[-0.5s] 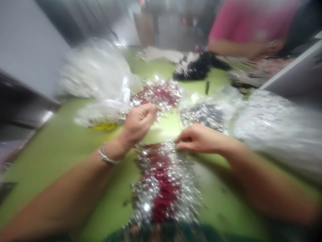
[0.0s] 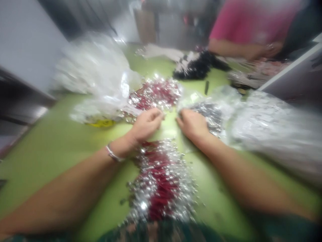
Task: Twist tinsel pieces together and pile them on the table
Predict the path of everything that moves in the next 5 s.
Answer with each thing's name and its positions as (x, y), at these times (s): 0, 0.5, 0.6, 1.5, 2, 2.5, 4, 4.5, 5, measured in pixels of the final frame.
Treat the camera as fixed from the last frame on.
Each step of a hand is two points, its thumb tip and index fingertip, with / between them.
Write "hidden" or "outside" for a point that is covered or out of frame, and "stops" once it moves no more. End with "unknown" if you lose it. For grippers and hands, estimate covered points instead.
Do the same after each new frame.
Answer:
thin silver-tipped tinsel strand: (162, 115) (166, 121) (167, 123) (163, 127) hidden hidden hidden hidden hidden
thin silver-tipped tinsel strand: hidden hidden hidden (155, 104) (167, 123) (166, 125) hidden hidden hidden
left hand: (164, 115)/(160, 124) (169, 123)/(165, 131) (170, 124)/(167, 132) (156, 106)/(161, 109) (167, 124)/(163, 131) (169, 125)/(164, 133) (168, 134)/(161, 140) (169, 127)/(164, 136) (169, 128)/(161, 137)
right hand: (177, 118)/(180, 117) (175, 123)/(172, 125) (173, 125)/(170, 127) (175, 130)/(173, 134) (186, 126)/(186, 125) (183, 118)/(181, 119) (185, 127)/(187, 129) (175, 126)/(175, 129) (173, 127)/(172, 131)

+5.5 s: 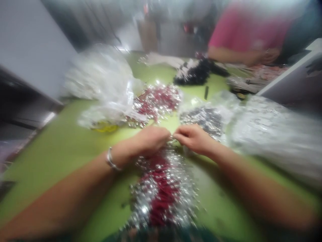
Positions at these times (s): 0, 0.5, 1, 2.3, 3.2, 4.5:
thin silver-tipped tinsel strand: hidden (157, 117) (144, 97) (170, 134) hidden hidden
thin silver-tipped tinsel strand: hidden hidden hidden hidden (161, 120) (170, 127)
left hand: (167, 139)/(163, 144) (157, 121)/(158, 124) (146, 99)/(150, 98) (169, 132)/(168, 137) (161, 123)/(160, 129) (172, 126)/(173, 134)
right hand: (174, 136)/(176, 142) (186, 121)/(192, 129) (189, 124)/(188, 127) (175, 133)/(176, 139) (188, 123)/(187, 125) (178, 123)/(175, 122)

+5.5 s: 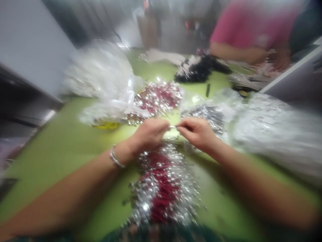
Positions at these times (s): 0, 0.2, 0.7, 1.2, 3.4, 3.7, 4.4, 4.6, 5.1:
thin silver-tipped tinsel strand: (171, 127) (170, 131) (162, 138) hidden hidden hidden hidden hidden hidden
thin silver-tipped tinsel strand: hidden hidden (162, 116) (171, 121) (162, 137) (162, 137) hidden hidden hidden
thin silver-tipped tinsel strand: hidden hidden hidden hidden hidden (160, 113) (168, 127) stops
left hand: (168, 128)/(166, 133) (166, 130)/(164, 137) (164, 116)/(160, 119) (176, 127)/(174, 138) unknown
right hand: (177, 130)/(176, 133) (176, 132)/(175, 136) (175, 138)/(171, 134) (178, 122)/(179, 125) (187, 123)/(186, 125) (189, 124)/(188, 125) (187, 126)/(189, 129) (184, 123)/(184, 124) (176, 128)/(171, 126)

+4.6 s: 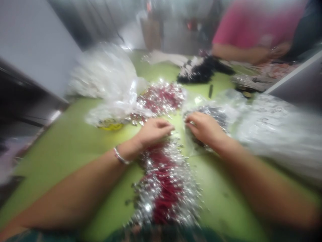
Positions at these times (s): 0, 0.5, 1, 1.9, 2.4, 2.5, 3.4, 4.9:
thin silver-tipped tinsel strand: (172, 128) (173, 126) (173, 126) (165, 136) (165, 136) (165, 136) hidden hidden
thin silver-tipped tinsel strand: hidden hidden hidden hidden (153, 108) (143, 96) (172, 122) (172, 128)
right hand: (187, 124)/(187, 124) (179, 128)/(174, 126) (181, 128)/(177, 129) (192, 122)/(192, 125) (191, 123)/(191, 126) (191, 120)/(191, 123) (181, 125)/(178, 126) (177, 131)/(179, 136)

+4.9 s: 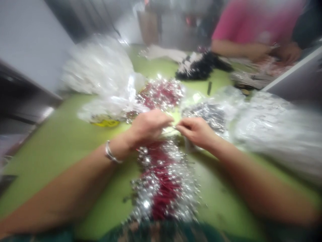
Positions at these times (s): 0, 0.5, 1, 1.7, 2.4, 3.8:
thin silver-tipped tinsel strand: hidden (165, 126) (172, 130) (172, 128) (173, 132) (174, 128)
left hand: (170, 123)/(171, 125) (167, 126)/(165, 132) (175, 131)/(177, 134) (167, 131)/(163, 135) (165, 133)/(164, 138) (169, 128)/(168, 136)
right hand: (176, 128)/(177, 133) (193, 121)/(191, 121) (187, 120)/(186, 122) (178, 129)/(175, 133) (177, 134)/(180, 142) (174, 126)/(179, 128)

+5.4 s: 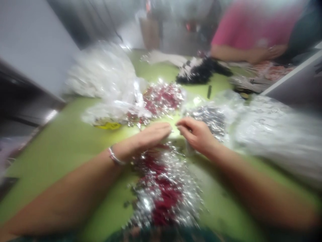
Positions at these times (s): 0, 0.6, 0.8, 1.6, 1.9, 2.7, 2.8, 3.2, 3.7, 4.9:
clear plastic bag with yellow print: (109, 112) (109, 112) (109, 112) (113, 110) (114, 109) (115, 116) (115, 117) (116, 114) stops
thin silver-tipped tinsel strand: (171, 130) (174, 133) (175, 138) hidden hidden hidden hidden hidden hidden hidden
thin silver-tipped tinsel strand: hidden hidden hidden hidden (156, 113) (168, 134) (169, 137) (172, 127) (175, 124) hidden
left hand: (175, 128)/(165, 138) (173, 132)/(170, 137) (173, 138)/(170, 142) unknown
right hand: (179, 127)/(176, 128) (179, 135)/(180, 139) (178, 139)/(182, 145) (192, 116)/(197, 125) (191, 118)/(193, 125) (190, 119)/(187, 121) (190, 118)/(186, 119) (185, 123)/(181, 124) (180, 126)/(177, 128) (190, 120)/(192, 127)

